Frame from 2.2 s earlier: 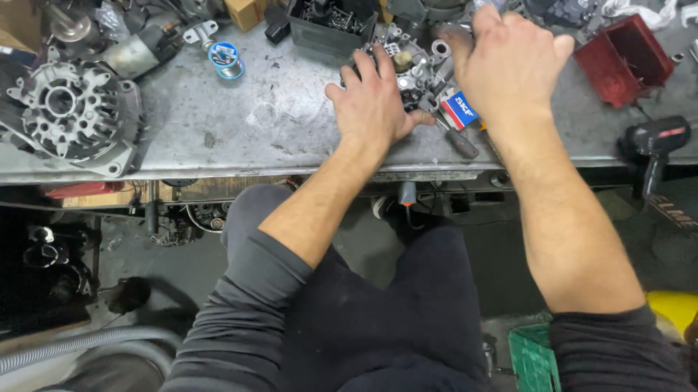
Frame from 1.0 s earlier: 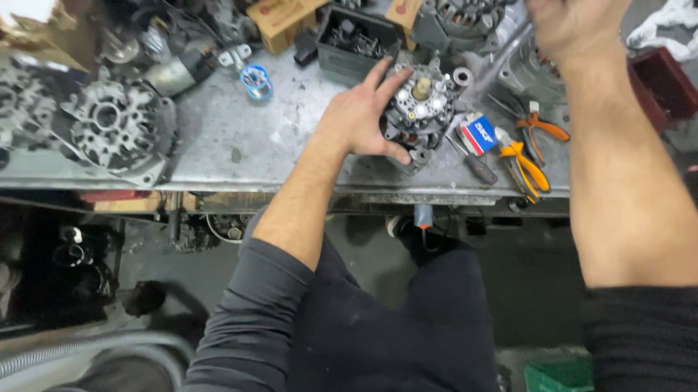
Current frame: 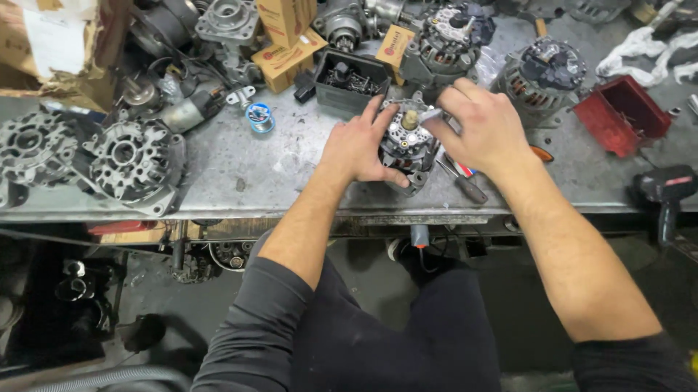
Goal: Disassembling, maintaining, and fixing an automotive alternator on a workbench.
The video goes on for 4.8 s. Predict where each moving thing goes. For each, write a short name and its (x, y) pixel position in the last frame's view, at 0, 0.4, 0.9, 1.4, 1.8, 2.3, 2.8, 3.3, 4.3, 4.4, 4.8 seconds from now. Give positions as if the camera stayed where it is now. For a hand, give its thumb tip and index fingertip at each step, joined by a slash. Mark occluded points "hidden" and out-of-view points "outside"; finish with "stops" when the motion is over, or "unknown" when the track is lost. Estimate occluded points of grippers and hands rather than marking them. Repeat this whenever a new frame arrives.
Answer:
open alternator with exposed rectifier: (408, 142) (410, 134) (414, 129) (409, 131) (405, 134) (404, 135) (404, 135) (408, 132) stops
metal T-handle socket wrench: (432, 114) (443, 112) (453, 91) (475, 132) (447, 132) (443, 132) (427, 122) (442, 94) (465, 117) (455, 112) (430, 131)
left hand: (403, 190)/(394, 104) (417, 188)/(389, 103) (428, 181)/(389, 103) (406, 162)/(373, 103) (400, 178)/(397, 100) (396, 180)/(395, 100) (401, 176)/(390, 101) (417, 173)/(383, 108) (404, 168)/(384, 96) (404, 172)/(384, 95) (415, 168)/(387, 97)
right hand: (428, 132)/(444, 112) (431, 118)/(459, 101) (430, 101)/(473, 104) (488, 110)/(516, 111) (423, 134)/(467, 125) (421, 135)/(465, 131) (418, 130)/(440, 109) (431, 112)/(458, 109) (452, 115)/(480, 122) (451, 117)/(481, 125) (431, 138)/(448, 125)

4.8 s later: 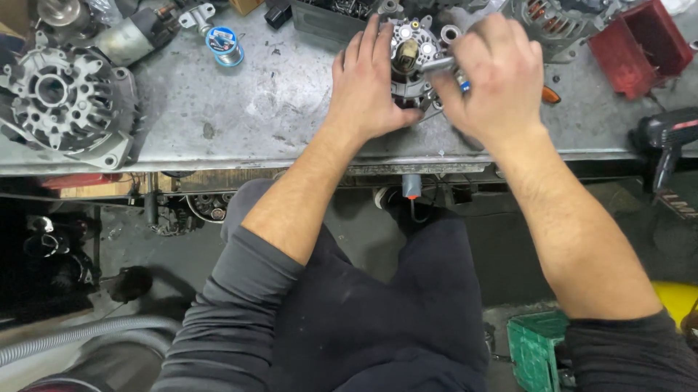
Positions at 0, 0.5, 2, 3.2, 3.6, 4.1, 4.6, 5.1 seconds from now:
metal T-handle socket wrench: (438, 66) (452, 38) (570, 111) stops
dark-handled screwdriver: (469, 139) hidden (461, 127) (422, 153) (423, 171) (402, 160) (397, 150) (375, 186)
left hand: (414, 114)/(383, 22) (404, 118)/(377, 29) (372, 117)/(372, 27) (366, 109)/(372, 28) (374, 109)/(366, 31) (375, 109)/(363, 30) (374, 109)/(364, 31) (361, 99)/(358, 20)
right hand: (438, 76)/(460, 59) (425, 39)/(471, 46) (461, 143)/(478, 128) (415, 166)/(428, 143) (417, 177)/(433, 159) (394, 166)/(408, 149) (385, 158)/(403, 135) (373, 193)/(386, 175)

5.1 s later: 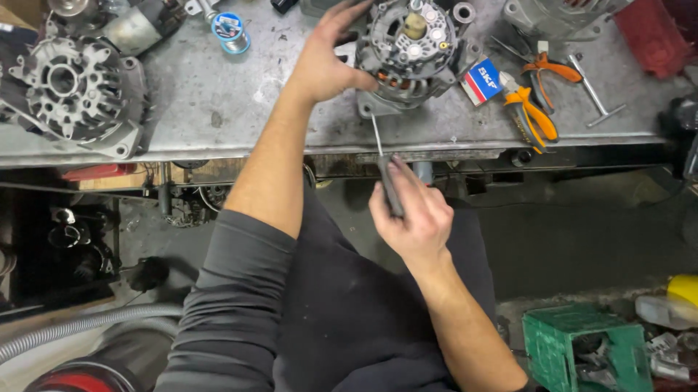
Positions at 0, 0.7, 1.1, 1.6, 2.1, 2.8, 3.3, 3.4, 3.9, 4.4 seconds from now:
dark-handled screwdriver: (386, 174) (428, 149) (416, 134) (396, 125) (451, 146) (450, 144) (461, 133) (462, 131) (477, 125) (480, 115)
left hand: (372, 85)/(369, 1) (389, 100)/(370, 1) (389, 102)/(367, 6) (392, 98)/(369, 8) (374, 76)/(376, 5) (383, 98)/(380, 5) (377, 90)/(380, 1) (377, 89)/(381, 0) (381, 98)/(382, 6) (386, 99)/(380, 7)
right hand: (384, 181)/(397, 162) (419, 153)/(433, 137) (408, 139)/(419, 121) (382, 137)/(393, 123) (437, 150)/(445, 137) (439, 149)/(445, 138) (451, 141)/(457, 130) (452, 139)/(457, 130) (470, 134)/(475, 123) (469, 126)/(471, 113)

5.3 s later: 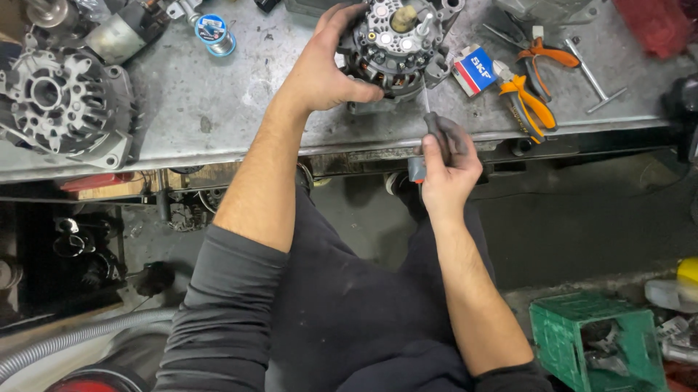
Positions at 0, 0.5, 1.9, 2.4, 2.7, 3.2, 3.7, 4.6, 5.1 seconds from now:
dark-handled screwdriver: (434, 128) (427, 124) (462, 37) stops
orange-handled long-nose pliers: (536, 51) (536, 51) (524, 53) (565, 76) (438, 169) (405, 159) (400, 153) (397, 150) (390, 152)
left hand: (376, 97)/(364, 5) (369, 93)/(362, 7) (352, 89)/(354, 19) (354, 89)/(354, 19) stops
right hand: (430, 138)/(441, 123) (429, 128)/(429, 111) (517, 71)/(535, 52) (568, 80)/(567, 80) (435, 183)/(430, 159) (408, 172)/(393, 148) (405, 167)/(388, 143) (406, 165)/(388, 140) (402, 157)/(382, 151)

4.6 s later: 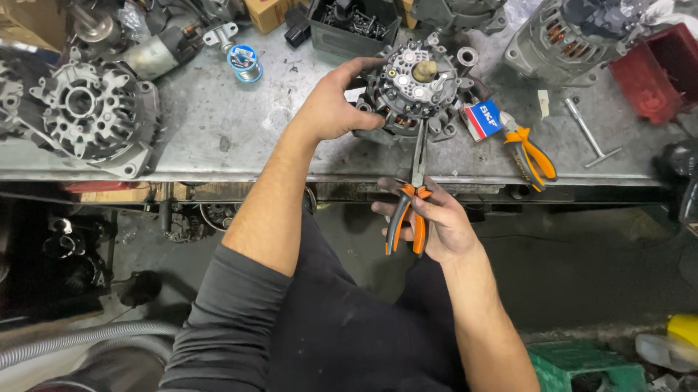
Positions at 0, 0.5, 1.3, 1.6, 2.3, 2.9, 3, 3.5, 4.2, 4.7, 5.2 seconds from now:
orange-handled long-nose pliers: (414, 191) (405, 190) (417, 182) (416, 181) (418, 179) (448, 216) (490, 214) (590, 140) (585, 146) stops
left hand: (379, 124)/(382, 62) (378, 125)/(383, 62) (379, 126)/(382, 66) (378, 126)/(382, 66) (379, 123)/(380, 65) (371, 117)/(376, 63) (367, 104)/(368, 61) (354, 71)/(349, 56) (365, 45)/(367, 58) (360, 38)/(348, 51) (404, 136)/(394, 43)
right hand: (418, 200)/(402, 175) (413, 192)/(394, 184) (419, 177)/(406, 179) (409, 178)/(403, 179) (401, 177)/(403, 170) (444, 235)/(433, 214) (482, 223)/(473, 202) (585, 156)/(600, 142) (465, 128)/(474, 121) (441, 106)/(465, 82) (428, 91)/(438, 62)

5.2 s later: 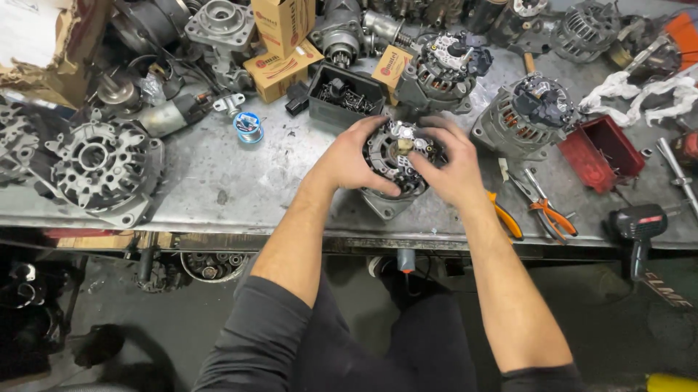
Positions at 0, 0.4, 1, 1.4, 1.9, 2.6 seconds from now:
left hand: (393, 192)/(383, 118) (392, 187)/(382, 121) (392, 187)/(383, 122) (395, 187)/(381, 118) (394, 186)/(380, 118) (366, 125)/(356, 123)
right hand: (413, 156)/(420, 134) (405, 155)/(405, 138) (404, 156)/(404, 140) (408, 154)/(406, 136) (406, 153)/(407, 136) (462, 157)/(439, 150)

